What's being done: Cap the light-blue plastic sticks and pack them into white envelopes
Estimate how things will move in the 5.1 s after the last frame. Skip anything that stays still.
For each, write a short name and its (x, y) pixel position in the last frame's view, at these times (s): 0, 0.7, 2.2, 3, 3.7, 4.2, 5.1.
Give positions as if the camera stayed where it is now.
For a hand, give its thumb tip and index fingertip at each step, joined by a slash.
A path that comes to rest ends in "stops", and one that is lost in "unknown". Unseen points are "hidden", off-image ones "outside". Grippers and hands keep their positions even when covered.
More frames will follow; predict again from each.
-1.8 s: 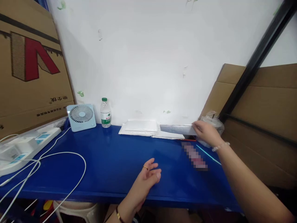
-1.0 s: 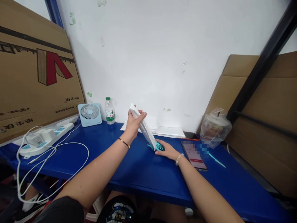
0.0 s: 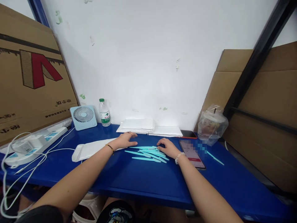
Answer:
left hand: (137, 145)/(137, 137) (146, 141)/(145, 141) (145, 142)/(146, 141) (145, 141)/(146, 140) (149, 145)/(149, 146) (146, 143)/(148, 139) (146, 144)/(147, 139)
right hand: (159, 147)/(158, 146) (157, 142)/(158, 142) (159, 143)/(159, 143) (160, 145)/(161, 145) (157, 146)/(156, 146) (162, 161)/(162, 158) (158, 163)/(159, 159)

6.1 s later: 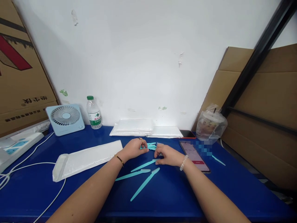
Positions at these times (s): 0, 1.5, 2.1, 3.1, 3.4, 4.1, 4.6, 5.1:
left hand: (149, 151)/(147, 149) (143, 166)/(141, 156) (147, 156)/(147, 155) (148, 144)/(146, 146) (147, 144)/(146, 146) (149, 146)/(147, 148) (148, 155)/(148, 152) (145, 151)/(144, 154)
right hand: (157, 161)/(157, 157) (162, 146)/(162, 146) (155, 153)/(152, 150) (163, 138)/(162, 141) (163, 139)/(162, 139) (157, 145)/(156, 143) (164, 154)/(163, 154) (163, 154)/(162, 156)

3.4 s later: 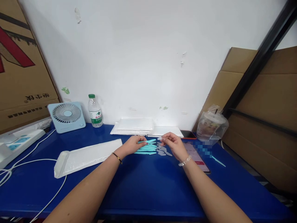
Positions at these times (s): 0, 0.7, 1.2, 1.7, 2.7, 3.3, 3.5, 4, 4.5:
left hand: (147, 143)/(146, 145) (149, 145)/(148, 148) (148, 155)/(148, 152) (145, 151)/(144, 153) (144, 151)/(144, 154) (147, 155)/(147, 156) (144, 149)/(144, 147) (143, 149)/(142, 150) (144, 148)/(143, 150)
right hand: (163, 138)/(162, 138) (158, 144)/(156, 143) (164, 154)/(163, 153) (163, 153)/(162, 155) (161, 153)/(159, 155) (160, 154)/(158, 157) (162, 150)/(160, 150) (161, 153)/(161, 153) (160, 151)/(159, 151)

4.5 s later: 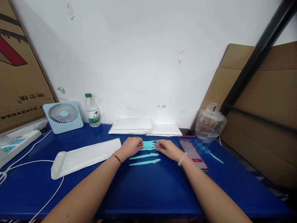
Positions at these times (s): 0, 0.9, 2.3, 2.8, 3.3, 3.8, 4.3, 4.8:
left hand: (143, 147)/(141, 148) (142, 149)/(141, 150) (141, 145)/(140, 146) (143, 144)/(142, 145) (142, 147)/(142, 145) (142, 143)/(140, 145) (143, 142)/(141, 144) (142, 144)/(143, 142)
right hand: (159, 149)/(158, 149) (164, 150)/(164, 150) (163, 145)/(164, 146) (159, 147)/(159, 148) (160, 149)/(159, 149) (163, 146)/(162, 148) (163, 147)/(161, 148) (163, 146)/(161, 146)

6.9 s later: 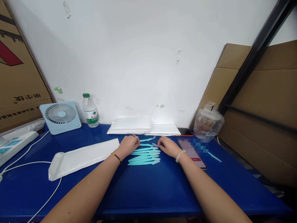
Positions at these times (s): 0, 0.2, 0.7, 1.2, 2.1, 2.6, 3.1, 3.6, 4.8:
left hand: (139, 144)/(138, 146) (140, 144)/(139, 146) (140, 142)/(141, 140) (139, 141)/(139, 144) stops
right hand: (161, 145)/(159, 147) (161, 146)/(159, 147) (160, 141)/(154, 138) (160, 142)/(159, 142) (157, 145)/(155, 145) stops

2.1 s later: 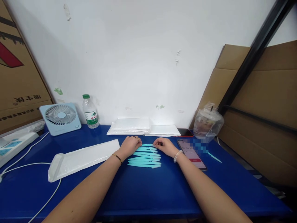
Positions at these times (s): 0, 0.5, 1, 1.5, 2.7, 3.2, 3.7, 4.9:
bunch of light-blue plastic sticks: (145, 158) (145, 158) (145, 158) (145, 158) (145, 158) (145, 158) (145, 158) (152, 178)
left hand: (140, 144)/(140, 147) (138, 143)/(139, 147) (139, 143)/(139, 146) (138, 143)/(139, 146) (138, 143)/(139, 146) (138, 143)/(139, 146) (138, 143)/(139, 146) (147, 181)/(148, 176)
right hand: (157, 146)/(155, 146) (159, 145)/(157, 145) (157, 147)/(157, 147) (157, 146)/(157, 146) (157, 146)/(157, 146) (158, 146)/(157, 146) (157, 147)/(157, 147) (159, 181)/(155, 174)

